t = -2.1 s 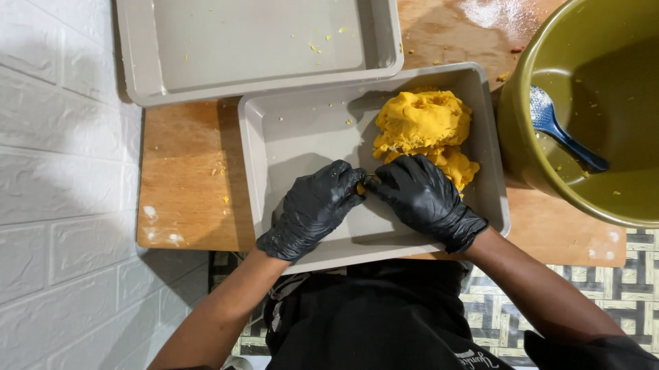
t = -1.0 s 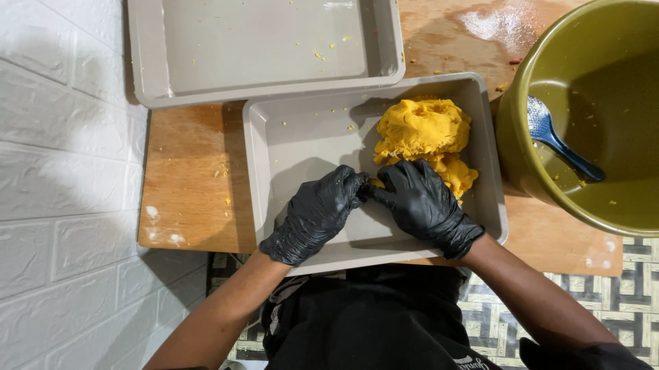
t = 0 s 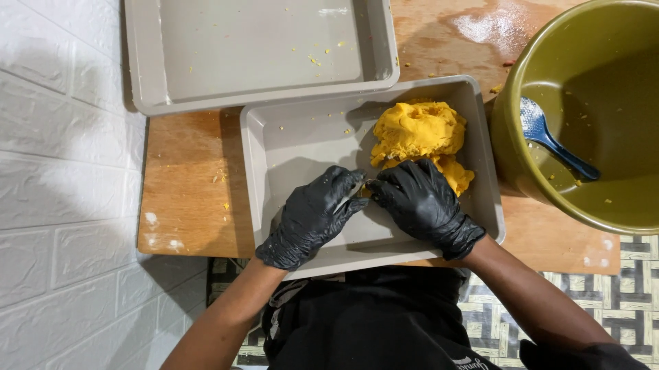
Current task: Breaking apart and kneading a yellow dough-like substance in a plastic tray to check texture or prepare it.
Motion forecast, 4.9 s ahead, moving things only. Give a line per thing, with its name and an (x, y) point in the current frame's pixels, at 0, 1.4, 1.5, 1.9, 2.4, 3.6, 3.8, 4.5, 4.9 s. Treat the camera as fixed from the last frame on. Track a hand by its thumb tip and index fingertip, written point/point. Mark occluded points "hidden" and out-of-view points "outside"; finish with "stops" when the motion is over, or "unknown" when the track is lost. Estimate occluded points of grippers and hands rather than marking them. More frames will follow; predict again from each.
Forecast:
small metal crescent cutter: (359, 186) (298, 153) (277, 143) (208, 132) (203, 132) (204, 128) (210, 128) (215, 137) (211, 136)
yellow dough crescent: (367, 191) (366, 205) (365, 200) (202, 35) outside outside outside stops
left hand: (367, 200)/(362, 174) (290, 153)/(290, 141) (272, 148)/(272, 137) (194, 140)/(193, 129) (193, 140)/(195, 128) (194, 135)/(199, 126) (199, 134)/(203, 124) (207, 142)/(213, 135) (209, 140)/(206, 134)
right hand: (371, 190)/(378, 187) (369, 209)/(366, 189) (365, 207)/(362, 189) (205, 45)/(202, 33) outside outside outside (294, 68)/(292, 41) (424, 207)/(425, 188)

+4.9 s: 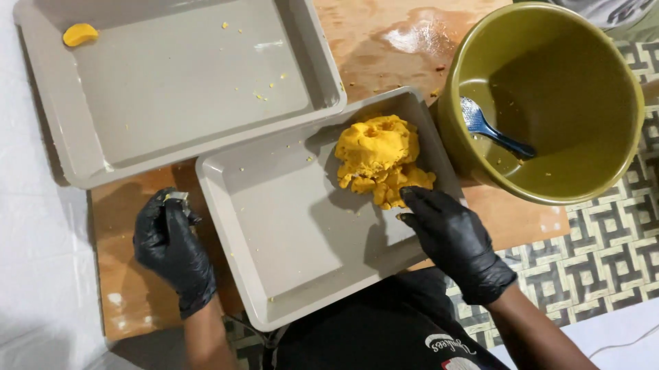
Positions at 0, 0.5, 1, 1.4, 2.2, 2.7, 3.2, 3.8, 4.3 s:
small metal crescent cutter: (177, 197) (245, 218) (309, 222) (307, 226) (315, 215) (317, 213) (322, 211) (321, 216) (327, 216)
yellow dough crescent: hidden hidden (357, 200) (361, 203) (353, 210) (354, 199) (321, 218) (320, 218) (328, 216)
left hand: (175, 201)/(171, 196) (226, 223)/(226, 210) (297, 222)/(298, 208) (298, 224)/(300, 209) (309, 214)/(304, 197) (321, 224)/(316, 202) (327, 219)/(323, 207) (331, 219)/(319, 202) (325, 217)/(323, 205)
right hand: (406, 215)/(403, 197) (389, 204)/(371, 186) (363, 213)/(357, 192) (361, 214)/(365, 185) (355, 221)/(351, 197) (353, 210)/(343, 187) (323, 219)/(315, 210) (325, 216)/(328, 216) (329, 225)/(321, 205)

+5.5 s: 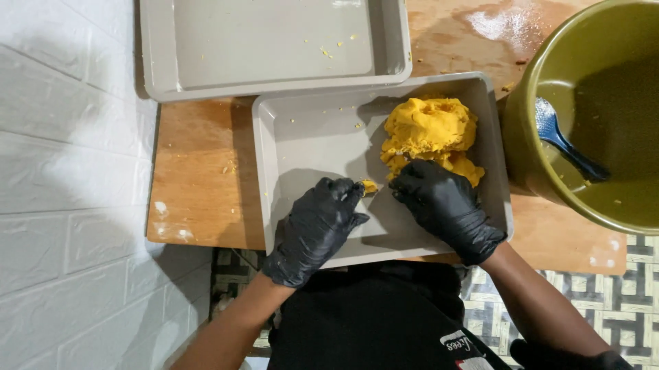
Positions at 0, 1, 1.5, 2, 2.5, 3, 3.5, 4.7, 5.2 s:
small metal crescent cutter: (369, 188) (361, 185) (363, 189) (359, 187) (353, 190) (356, 190) (368, 187) (351, 191) (350, 192)
yellow dough crescent: (369, 187) (360, 184) (364, 189) (360, 188) (357, 189) (358, 188) (368, 188) (352, 191) (351, 191)
left hand: (364, 215)/(354, 184) (365, 190)/(361, 178) (357, 205)/(348, 185) (360, 205)/(350, 189) (351, 214)/(346, 186) (366, 236)/(349, 193) (361, 198)/(362, 189) (376, 242)/(341, 196) (374, 237)/(339, 192)
right hand: (393, 190)/(394, 182) (375, 199)/(373, 186) (372, 194)/(370, 174) (361, 192)/(368, 184) (360, 195)/(359, 174) (357, 197)/(357, 180) (379, 195)/(380, 189) (371, 198)/(355, 184) (364, 198)/(351, 181)

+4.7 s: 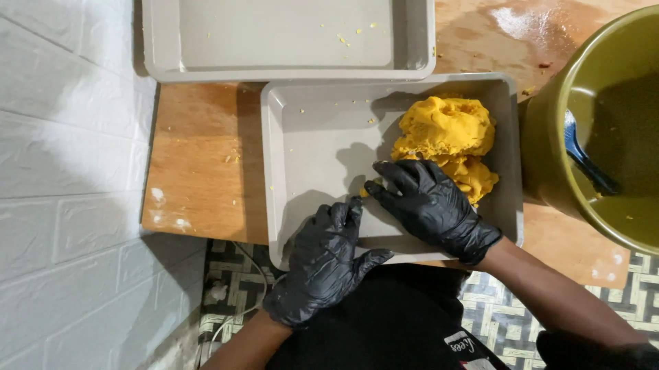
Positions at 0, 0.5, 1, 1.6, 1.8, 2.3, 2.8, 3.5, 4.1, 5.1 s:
small metal crescent cutter: (364, 192) (363, 193) (370, 189) (378, 190) (373, 190) (369, 190) (372, 189) stops
yellow dough crescent: (364, 192) (364, 192) (372, 188) (380, 191) (375, 189) (368, 192) (374, 188) (369, 190) (371, 190) (375, 189)
left hand: (388, 249)/(354, 198) (385, 243)/(352, 193) (389, 249)/(358, 189) (401, 237)/(362, 174) (391, 235)/(368, 173) (376, 205)/(372, 171) (373, 201)/(368, 168) (371, 200)/(365, 167) (370, 200)/(367, 173) (375, 197)/(374, 175)
right hand: (383, 201)/(368, 185) (377, 200)/(365, 182) (375, 195)/(376, 174) (379, 200)/(378, 182) (381, 206)/(379, 184) (372, 182)/(381, 174) (375, 189)/(383, 179) (391, 201)/(389, 187) (391, 202)/(389, 190) (396, 190)/(400, 189)

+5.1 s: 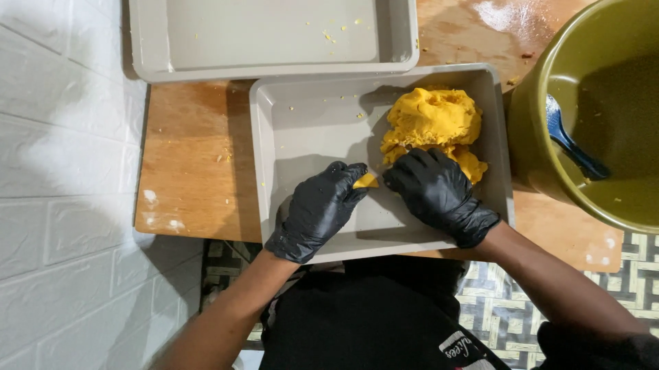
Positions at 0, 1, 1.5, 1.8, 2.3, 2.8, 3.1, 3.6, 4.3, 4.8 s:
left hand: (366, 189)/(364, 167) (361, 192)/(358, 175) (354, 195)/(355, 173) (354, 190)/(359, 171) (360, 189)/(362, 174) (360, 188)/(360, 173) (360, 188)/(362, 172) (361, 185)/(362, 171) (364, 182)/(365, 167) (364, 177)/(364, 166)
right hand: (387, 182)/(391, 181) (381, 198)/(372, 174) (373, 194)/(379, 170) (375, 189)/(379, 177) (378, 183)/(377, 173) (376, 184)/(378, 172) (376, 187)/(379, 174) (376, 187)/(378, 173) (369, 186)/(372, 170) (365, 190)/(371, 176)

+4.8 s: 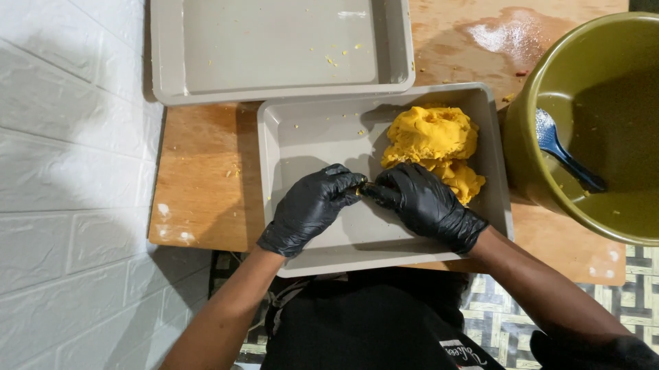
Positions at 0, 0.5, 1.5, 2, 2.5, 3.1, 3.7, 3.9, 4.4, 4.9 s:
small metal crescent cutter: (364, 188) (364, 190) (366, 191) (364, 189) (365, 189) (364, 187) (364, 189) (365, 188) (365, 189) (350, 179)
left hand: (364, 190)/(365, 179) (367, 194)/(365, 184) (363, 190)/(365, 179) (364, 190)/(365, 180) (363, 188)/(366, 178) (362, 189)/(365, 177) (362, 188)/(365, 178) (361, 187)/(365, 177) (362, 190)/(366, 173) (348, 187)/(349, 163)
right hand: (365, 202)/(371, 189) (362, 197)/(370, 186) (369, 203)/(374, 191) (366, 199)/(370, 185) (367, 194)/(372, 182) (360, 195)/(372, 185) (368, 201)/(372, 190) (364, 196)/(369, 187) (371, 194)/(375, 185) (357, 193)/(357, 178)

